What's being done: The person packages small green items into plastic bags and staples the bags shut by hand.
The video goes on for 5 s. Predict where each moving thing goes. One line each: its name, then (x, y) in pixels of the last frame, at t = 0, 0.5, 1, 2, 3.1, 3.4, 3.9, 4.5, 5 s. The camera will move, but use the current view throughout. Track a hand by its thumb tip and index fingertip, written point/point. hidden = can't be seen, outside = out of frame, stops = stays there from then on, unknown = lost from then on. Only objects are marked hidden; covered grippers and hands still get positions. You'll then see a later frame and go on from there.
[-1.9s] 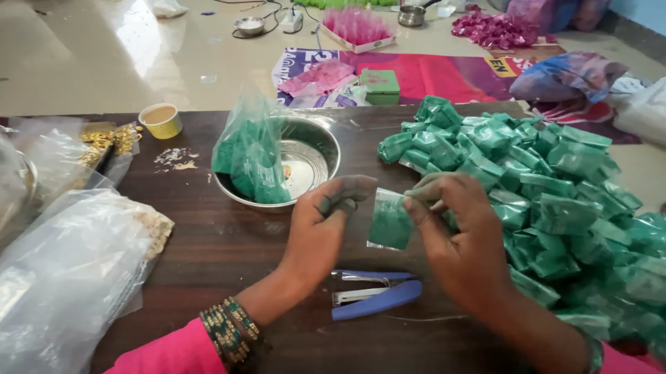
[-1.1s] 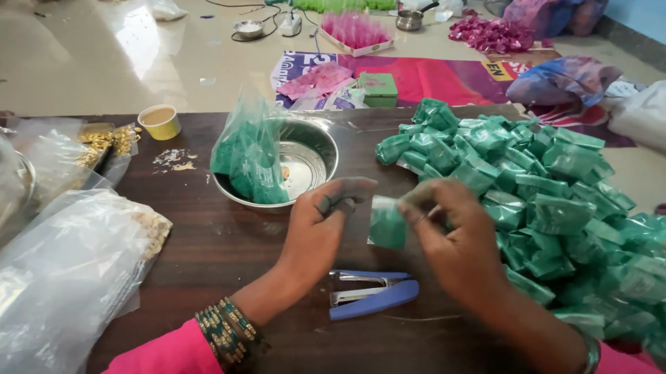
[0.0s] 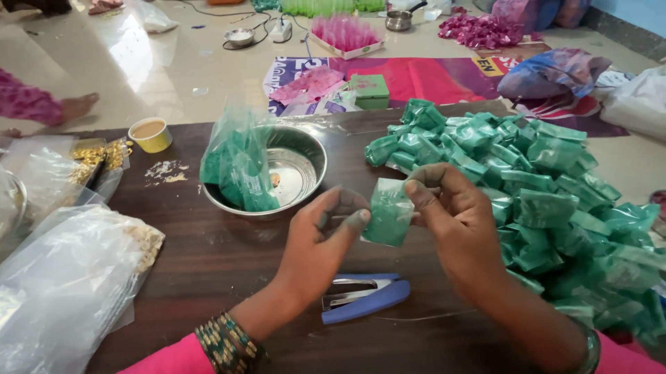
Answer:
small plastic bag of green powder: (388, 214) (393, 210) (382, 222) (385, 216) (370, 244) (378, 243) (371, 241) (368, 243) (363, 244)
left hand: (366, 217)/(367, 214) (379, 232)/(369, 212) (370, 219)/(350, 176) (337, 202)/(348, 188) (356, 214)/(367, 216) (350, 214)/(367, 211) (363, 216)/(370, 214) (353, 216)/(366, 221) (352, 211)/(366, 219)
right hand: (414, 186)/(409, 186) (416, 189)/(412, 185) (403, 199)/(399, 197) (397, 203)/(402, 197) (386, 224)/(380, 210) (396, 218)/(381, 212) (394, 217)/(382, 192) (392, 229)/(379, 212) (389, 245)/(377, 218)

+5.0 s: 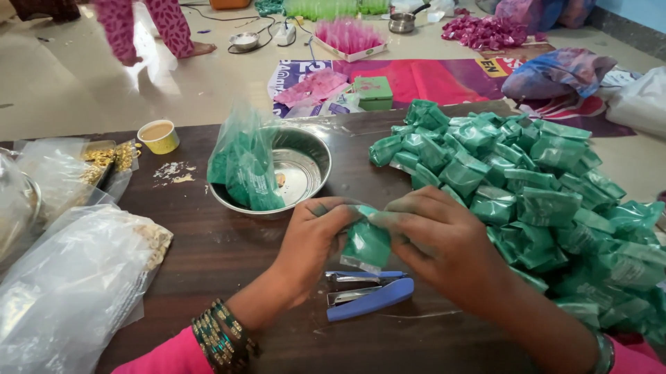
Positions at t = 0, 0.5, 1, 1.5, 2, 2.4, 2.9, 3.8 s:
small plastic bag of green powder: (366, 242) (372, 243) (374, 235) (379, 236) (386, 236) (382, 225) (381, 224) (369, 234)
left hand: (355, 210)/(369, 217) (363, 215)/(375, 225) (368, 211)/(376, 214) (369, 221)/(372, 225) (348, 208)/(362, 211) (352, 214)/(364, 208) (367, 219)/(374, 208) (360, 217)/(369, 217)
right hand: (391, 243)/(379, 215) (398, 238)/(383, 218) (393, 223)/(385, 212) (401, 220)/(390, 203) (396, 228)/(393, 216) (397, 221)/(400, 213) (392, 214)/(394, 207) (395, 231)/(387, 211)

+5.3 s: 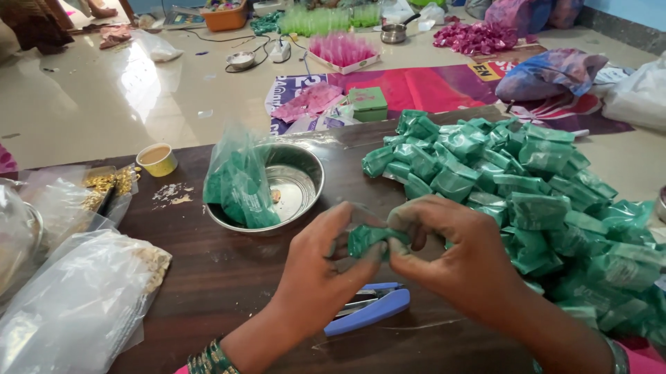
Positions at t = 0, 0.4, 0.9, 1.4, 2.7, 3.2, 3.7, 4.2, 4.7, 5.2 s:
small plastic bag of green powder: (373, 241) (372, 240) (376, 239) (372, 247) (370, 245) (372, 249) (362, 232) (355, 234) (358, 231) (325, 221)
left hand: (378, 251)/(375, 225) (363, 233)/(352, 225) (371, 237)/(369, 216) (365, 237)/(360, 229) (369, 235)/(365, 223) (364, 243)/(361, 230) (380, 245)/(376, 222) (360, 229)/(359, 218) (367, 234)/(368, 220) (327, 203)/(335, 199)
right hand: (394, 250)/(394, 226) (395, 251)/(389, 228) (398, 232)/(389, 228) (392, 244)/(390, 224) (394, 248)/(394, 228) (391, 253)/(396, 232) (401, 250)/(392, 233) (380, 243)/(369, 235) (384, 233)/(374, 232) (358, 344)/(353, 284)

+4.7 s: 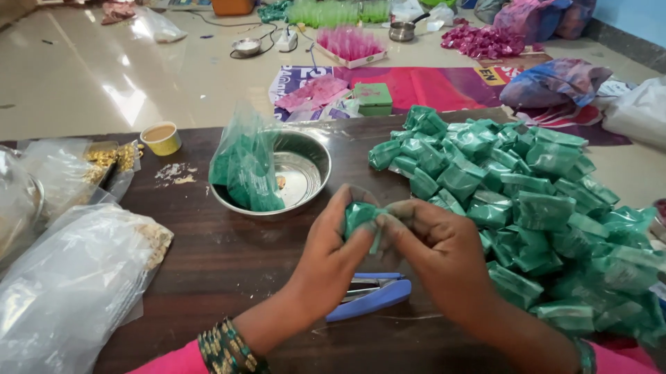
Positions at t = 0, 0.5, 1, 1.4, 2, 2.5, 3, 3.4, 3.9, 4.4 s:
small plastic bag of green powder: (362, 221) (329, 211) (358, 223) (362, 220) (361, 229) (355, 230) (318, 216) (320, 214) (339, 222) (345, 224)
blue stapler: (369, 295) (357, 300) (368, 298) (368, 298) (368, 298) (368, 298) (357, 296) (375, 249) (377, 264) (383, 257)
left hand: (371, 225)/(373, 212) (333, 193)/(341, 189) (365, 218)/(365, 207) (370, 218)/(369, 210) (372, 219)/(371, 219) (360, 218)/(361, 212) (321, 189)/(338, 206) (314, 190)/(317, 180) (352, 217)/(344, 206) (359, 223)/(351, 208)
right hand: (388, 225)/(377, 224) (356, 334)/(353, 275) (370, 255)/(359, 256) (373, 257)/(384, 256) (379, 240)/(378, 251) (364, 275)/(372, 255) (356, 326)/(354, 271) (374, 282)/(367, 243) (367, 292)/(349, 247) (366, 283)/(354, 247)

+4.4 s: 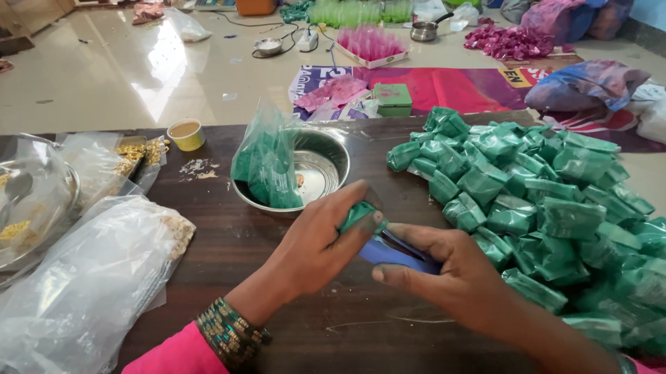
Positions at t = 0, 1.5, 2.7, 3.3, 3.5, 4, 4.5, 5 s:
small plastic bag of green powder: (362, 219) (375, 203) (357, 213) (422, 205) (448, 109) (395, 130) (403, 125) (403, 125)
blue stapler: (400, 253) (409, 235) (385, 289) (402, 293) stops
left hand: (377, 219)/(368, 204) (359, 202)/(367, 186) (332, 236)/(340, 189) (356, 242)/(370, 210) (365, 250)/(377, 238) (362, 254)/(367, 250) (364, 250)/(372, 243) (363, 250)/(370, 244)
right hand: (382, 279)/(370, 243) (395, 246)/(408, 204) (374, 317)/(374, 262) (448, 212)/(437, 204) (468, 95)/(466, 88) (401, 115)/(392, 113) (424, 99)/(415, 94) (397, 92)/(392, 75)

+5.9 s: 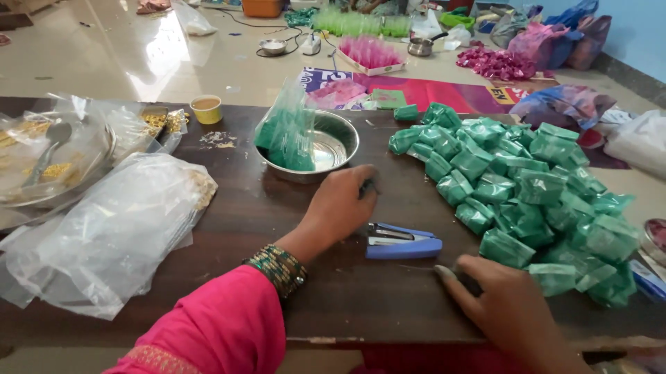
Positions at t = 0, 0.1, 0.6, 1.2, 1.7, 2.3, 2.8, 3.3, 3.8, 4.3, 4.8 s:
small plastic bag of green powder: (298, 144) (298, 144) (304, 144) (358, 150) (395, 179) (395, 186) (385, 160) (394, 169) (397, 186) (409, 181) (369, 156)
left hand: (373, 189)/(377, 185) (370, 189)/(374, 185) (292, 145)/(305, 115) (346, 141)/(361, 130) (380, 150)/(388, 124) (359, 179)/(361, 159) (353, 160)/(378, 165) (374, 181)/(376, 162) (377, 191)/(389, 186) (384, 183)/(395, 176) (361, 172)/(370, 168)
right hand: (443, 275)/(461, 269) (440, 276)/(461, 274) (441, 277)/(460, 270) (424, 179)/(430, 130) (401, 182)/(411, 170) (391, 173)/(408, 155) (399, 144)/(398, 135) (401, 149)/(411, 146) (405, 150)/(420, 147) (416, 127)/(428, 130) (393, 186)/(401, 153)

